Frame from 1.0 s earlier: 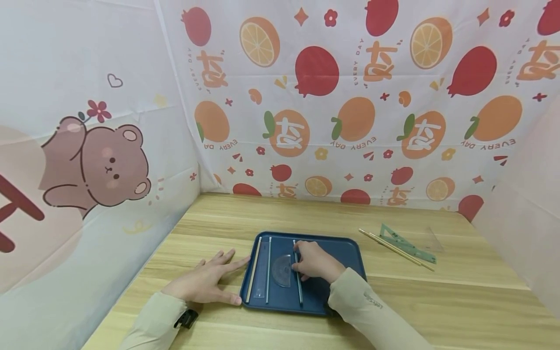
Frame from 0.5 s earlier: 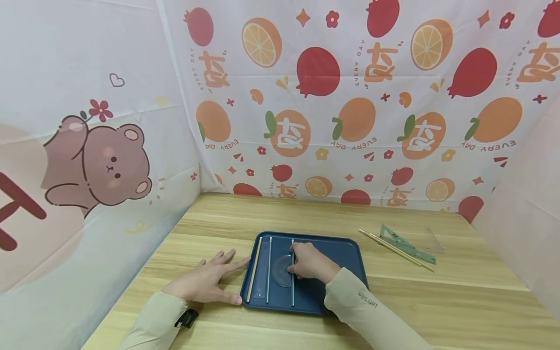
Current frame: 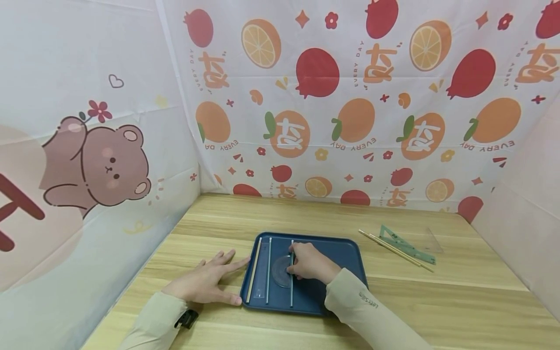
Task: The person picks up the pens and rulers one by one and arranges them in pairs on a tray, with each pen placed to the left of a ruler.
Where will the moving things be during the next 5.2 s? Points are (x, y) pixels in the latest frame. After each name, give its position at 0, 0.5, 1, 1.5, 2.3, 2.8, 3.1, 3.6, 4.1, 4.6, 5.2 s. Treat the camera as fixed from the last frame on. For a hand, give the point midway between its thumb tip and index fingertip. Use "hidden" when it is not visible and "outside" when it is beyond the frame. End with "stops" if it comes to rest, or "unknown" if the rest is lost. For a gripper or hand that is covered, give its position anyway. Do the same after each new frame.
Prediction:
right hand: (272, 261) (279, 258) (298, 247) (316, 239) (337, 230) (348, 227) (356, 227) (369, 228) (373, 231) stops

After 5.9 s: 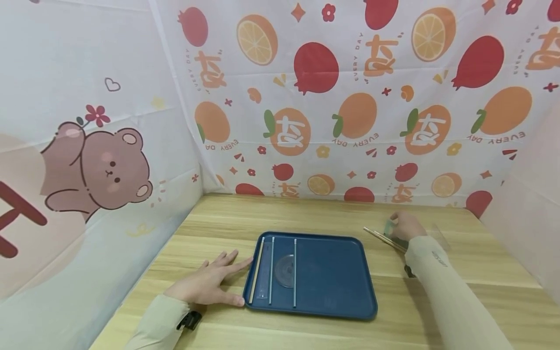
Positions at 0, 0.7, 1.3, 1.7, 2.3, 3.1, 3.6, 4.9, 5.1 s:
translucent green triangle ruler: (394, 230) (395, 228) (397, 228) (400, 228) (402, 227) (403, 224) (399, 222) (386, 223) (384, 223)
right hand: (379, 228) (380, 227) (383, 226) (386, 226) (391, 223) (389, 216) (385, 213) (372, 214) (371, 214)

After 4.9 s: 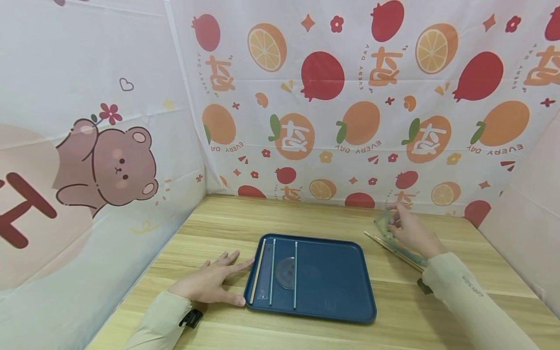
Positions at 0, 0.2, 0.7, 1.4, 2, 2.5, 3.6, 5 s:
translucent green triangle ruler: (387, 227) (385, 228) (382, 229) (374, 232) (364, 238) (352, 249) (326, 261) (310, 269)
right hand: (373, 219) (372, 219) (370, 219) (365, 221) (355, 228) (343, 235) (315, 249) (301, 256)

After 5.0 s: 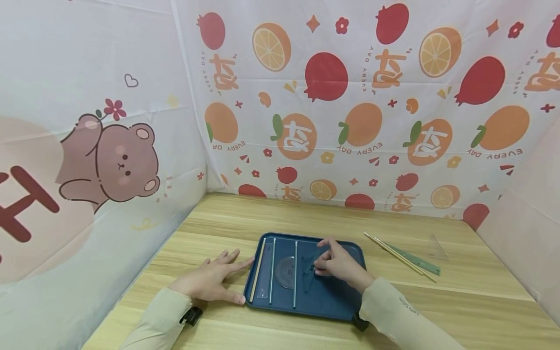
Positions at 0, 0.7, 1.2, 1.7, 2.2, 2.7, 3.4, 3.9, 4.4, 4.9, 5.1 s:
right hand: (302, 256) (300, 262) (301, 265) (301, 266) (304, 265) (308, 264) (318, 255) (336, 247) (351, 242) (369, 243) (374, 245)

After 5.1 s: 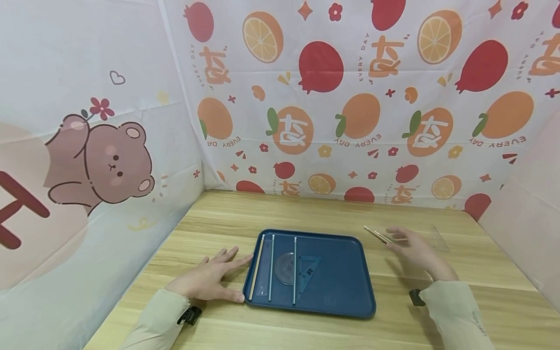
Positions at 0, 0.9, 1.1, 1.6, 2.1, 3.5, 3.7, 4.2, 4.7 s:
right hand: (373, 239) (378, 244) (378, 245) (380, 245) (382, 250) (382, 254) (382, 253) (384, 251) (382, 243)

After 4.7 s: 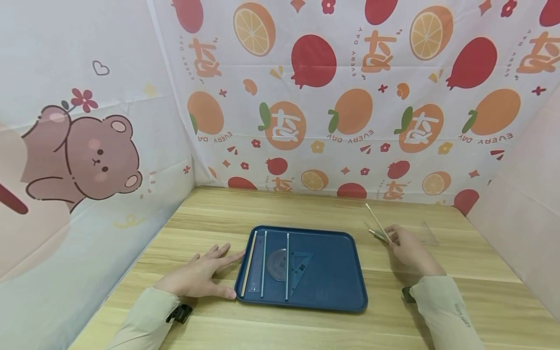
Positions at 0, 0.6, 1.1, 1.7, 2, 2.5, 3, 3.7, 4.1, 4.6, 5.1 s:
pale yellow pencil: (387, 236) (380, 228) (377, 227) (371, 228) (369, 229) (361, 232) (349, 240) (340, 252) (334, 257) (328, 261) (324, 264)
right hand: (374, 239) (368, 234) (363, 232) (357, 231) (354, 230) (346, 232) (334, 239) (323, 251) (317, 255) (310, 259) (305, 263)

